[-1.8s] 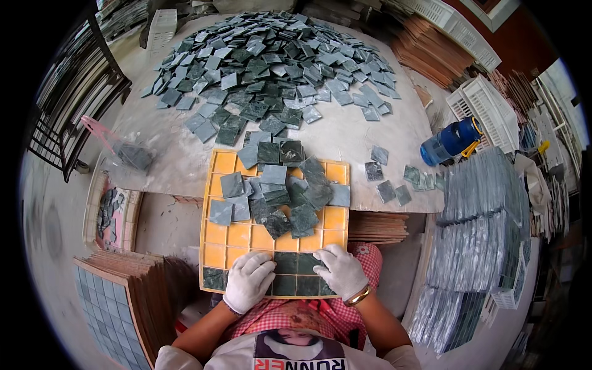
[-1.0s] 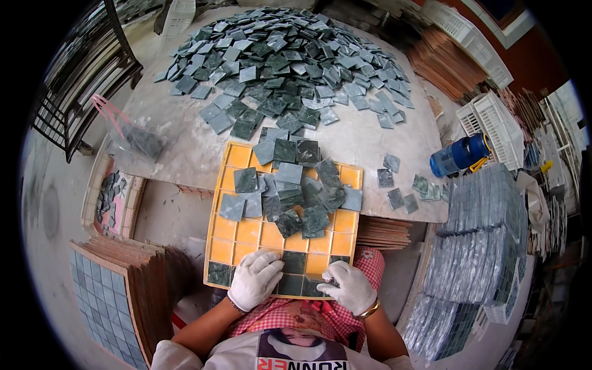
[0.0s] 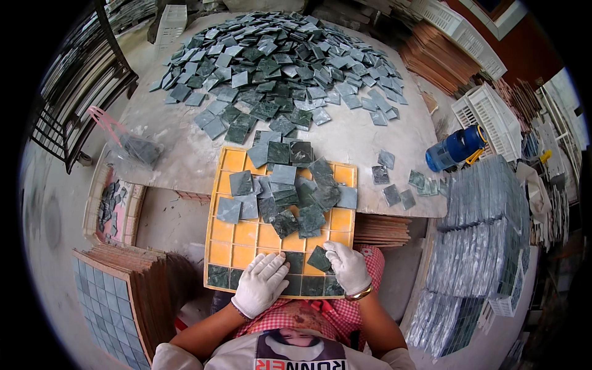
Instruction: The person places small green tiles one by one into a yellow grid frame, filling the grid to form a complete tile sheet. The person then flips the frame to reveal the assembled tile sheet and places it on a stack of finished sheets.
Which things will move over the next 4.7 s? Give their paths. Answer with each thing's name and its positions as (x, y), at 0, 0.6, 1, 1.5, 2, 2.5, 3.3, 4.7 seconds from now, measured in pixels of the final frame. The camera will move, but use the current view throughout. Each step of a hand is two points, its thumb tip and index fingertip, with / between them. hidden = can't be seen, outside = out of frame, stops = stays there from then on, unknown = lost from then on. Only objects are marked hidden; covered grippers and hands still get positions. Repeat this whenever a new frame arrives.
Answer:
dark green square tile: (320, 259) (312, 263) (291, 265) stops
dark green veined tile: (284, 223) (284, 223) (283, 223) (246, 262) stops
green marble square tile: (311, 218) (311, 218) (310, 216) (285, 249) (267, 260) stops
grey-green square tile: (228, 210) (228, 210) (228, 210) (228, 210) (228, 210) (228, 210) (226, 208) (214, 255)
left hand: (284, 283)/(286, 266) (281, 278)/(284, 260) (284, 239)/(278, 212) (245, 276)/(244, 251) (243, 271)/(244, 246) (238, 266)/(238, 243) (194, 219)/(192, 207) (212, 258)/(206, 242)
right hand: (327, 253)/(328, 243) (317, 263)/(320, 245) (298, 226)/(322, 205) (290, 247)/(288, 234) (275, 270)/(273, 251) (267, 274)/(264, 247) (240, 221)/(238, 194) (258, 213)/(260, 198)

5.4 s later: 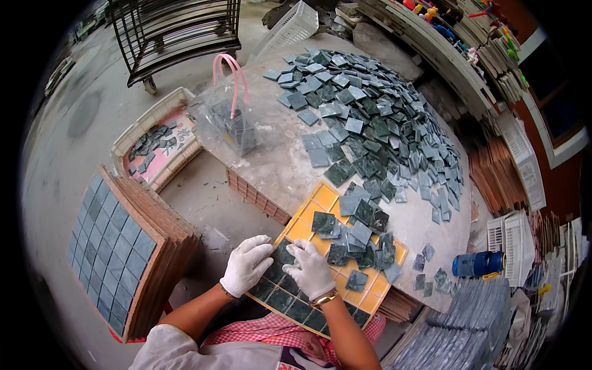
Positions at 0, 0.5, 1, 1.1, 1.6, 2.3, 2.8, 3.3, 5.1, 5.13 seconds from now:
dark green square tile: (323, 223) (323, 223) (305, 261) stops
left hand: (271, 263)/(272, 247) (287, 260)/(287, 229) (278, 259)/(281, 235) (281, 259)/(286, 237) (317, 234)/(322, 213) (155, 146)/(174, 143) (326, 269)/(334, 239) (325, 258)/(326, 241) (294, 244)/(306, 227) (292, 244)/(306, 227)
right hand: (284, 268)/(289, 248) (316, 237)/(328, 212) (303, 268)/(314, 251) (297, 272)/(308, 254) (319, 304)/(327, 292) (333, 309)/(340, 300) (347, 258)/(360, 242) (351, 258)/(355, 252) (347, 241)/(363, 224) (348, 243)/(363, 225)

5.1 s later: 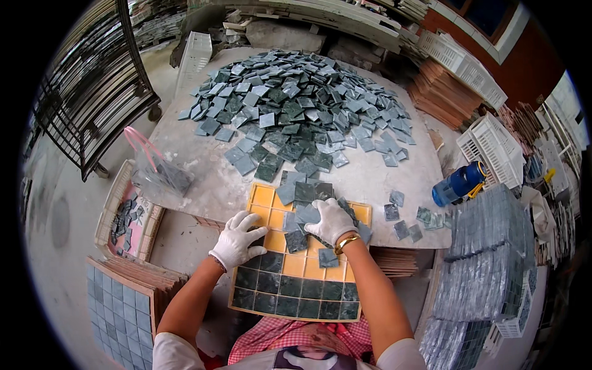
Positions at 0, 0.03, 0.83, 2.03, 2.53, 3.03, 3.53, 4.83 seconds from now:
blue-grey square tile: (328, 258) (328, 258) (328, 258) (333, 255) (316, 268) (314, 270) (314, 270) hidden
dark grey-green square tile: (296, 241) (296, 241) (296, 241) (298, 241) (286, 245) (264, 228) (267, 218) (267, 218)
light grey-green square tile: (364, 233) (364, 233) (364, 233) (364, 233) (364, 233) (364, 233) (364, 233) (368, 219)
left hand: (261, 250)/(264, 230) (260, 250)/(264, 231) (284, 259)/(285, 243) (296, 253)/(296, 229) (289, 260)/(285, 233) (265, 236)/(260, 226) (307, 246)/(316, 221) (321, 299)/(330, 275)
right hand: (307, 226)/(316, 204) (307, 227)/(316, 205) (303, 268)/(300, 253) (336, 252)/(339, 244) (318, 268)/(317, 257) (323, 252)/(329, 235) (325, 252)/(326, 221) (348, 223)/(360, 211)

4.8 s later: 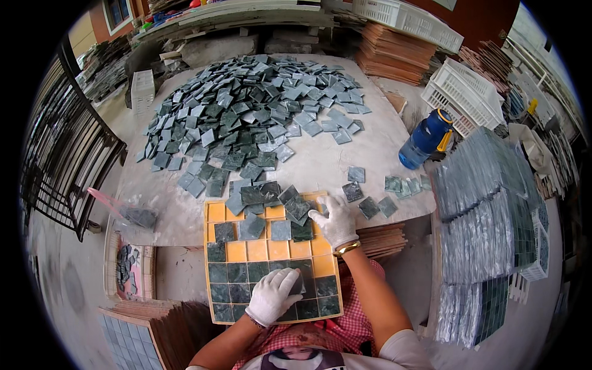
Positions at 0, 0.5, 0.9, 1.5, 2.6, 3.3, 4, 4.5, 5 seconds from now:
light grey-green square tile: (326, 205) (330, 208) (330, 208) (330, 208) (342, 223) (321, 241) hidden hidden hidden
dark green square tile: (302, 230) (307, 235) (324, 264) (324, 266) (324, 266) (324, 266) hidden hidden hidden
light grey-green square tile: (281, 230) (281, 230) (281, 230) (281, 230) (281, 230) (281, 230) (281, 228) (282, 236) (279, 251)
green marble square tile: (253, 226) (253, 226) (253, 226) (253, 226) (253, 226) (253, 226) (256, 226) (251, 223) (236, 255)
left hand: (299, 298)/(299, 273) (297, 295)/(296, 270) (299, 268)/(295, 243) (307, 260)/(307, 236) (319, 271)/(316, 244) (295, 282)/(292, 259) (272, 240)/(256, 208) (267, 231)/(253, 216) (236, 249)/(252, 254)
right hand: (308, 215)/(318, 199) (308, 246)/(311, 216) (329, 270)/(321, 249) (353, 256)/(356, 242) (351, 227)/(337, 217) (315, 245)/(313, 230) (294, 237)/(292, 215) (289, 223)/(286, 217) (285, 257)/(281, 236)

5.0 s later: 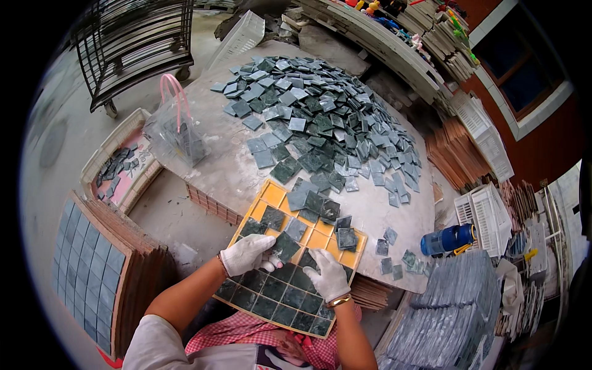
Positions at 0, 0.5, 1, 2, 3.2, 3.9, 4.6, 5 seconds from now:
dark grey-green square tile: (273, 218) (273, 218) (273, 218) (275, 218) (263, 206) (261, 203) hidden hidden
green marble square tile: (284, 247) (254, 227) hidden hidden hidden hidden hidden hidden
grey-green square tile: (295, 229) (295, 229) (295, 229) (305, 221) (272, 241) stops
dark green square tile: (314, 203) (314, 203) (314, 203) (314, 203) (314, 203) (314, 203) (311, 203) (267, 211)
left hand: (275, 239)/(284, 250) (258, 242)/(259, 235) (260, 276)/(262, 267) (271, 226)/(273, 208) (257, 219)/(263, 210) (257, 215)/(259, 191) (287, 296)/(302, 270) (247, 239)/(246, 222)
right hand: (304, 268)/(312, 249) (297, 243)/(298, 232) (294, 249)/(294, 236) (312, 215)/(312, 207) (294, 275)/(298, 267) (304, 292)/(307, 285) (307, 214)/(316, 194) (265, 224)/(275, 203)

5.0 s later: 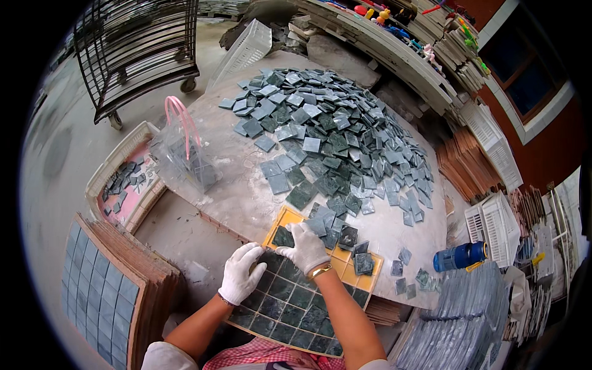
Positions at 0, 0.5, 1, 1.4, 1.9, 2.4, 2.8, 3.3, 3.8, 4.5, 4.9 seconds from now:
grey-green square tile: (316, 228) (312, 230) (305, 218) (289, 221) (267, 247) hidden hidden hidden hidden hidden hidden
green square tile: hidden hidden hidden hidden hidden (329, 236) (327, 238) (287, 226) (288, 221) (292, 222) (294, 224)
dark speckled square tile: (348, 237) (348, 237) (348, 237) (348, 237) (348, 237) (348, 237) (348, 237) (348, 237) (348, 237) (339, 241) (336, 241)
left hand: (263, 266)/(261, 250) (290, 273)/(285, 246) (290, 271)/(286, 245) (289, 271)/(285, 246) (277, 255)/(265, 231) (214, 210)/(220, 198) (290, 268)/(290, 245) (281, 260)/(281, 243) (278, 256)/(281, 241) (287, 228)/(290, 208) (288, 225)/(291, 209)
right hand: (281, 249)/(290, 227) (314, 239)/(316, 216) (312, 213)/(315, 207) (290, 216)/(295, 210) (283, 244)/(284, 236) (338, 233)/(342, 225) (326, 242)/(334, 229) (286, 235)/(290, 224) (300, 226)/(302, 215) (329, 251)/(344, 230) (336, 249)/(332, 229)

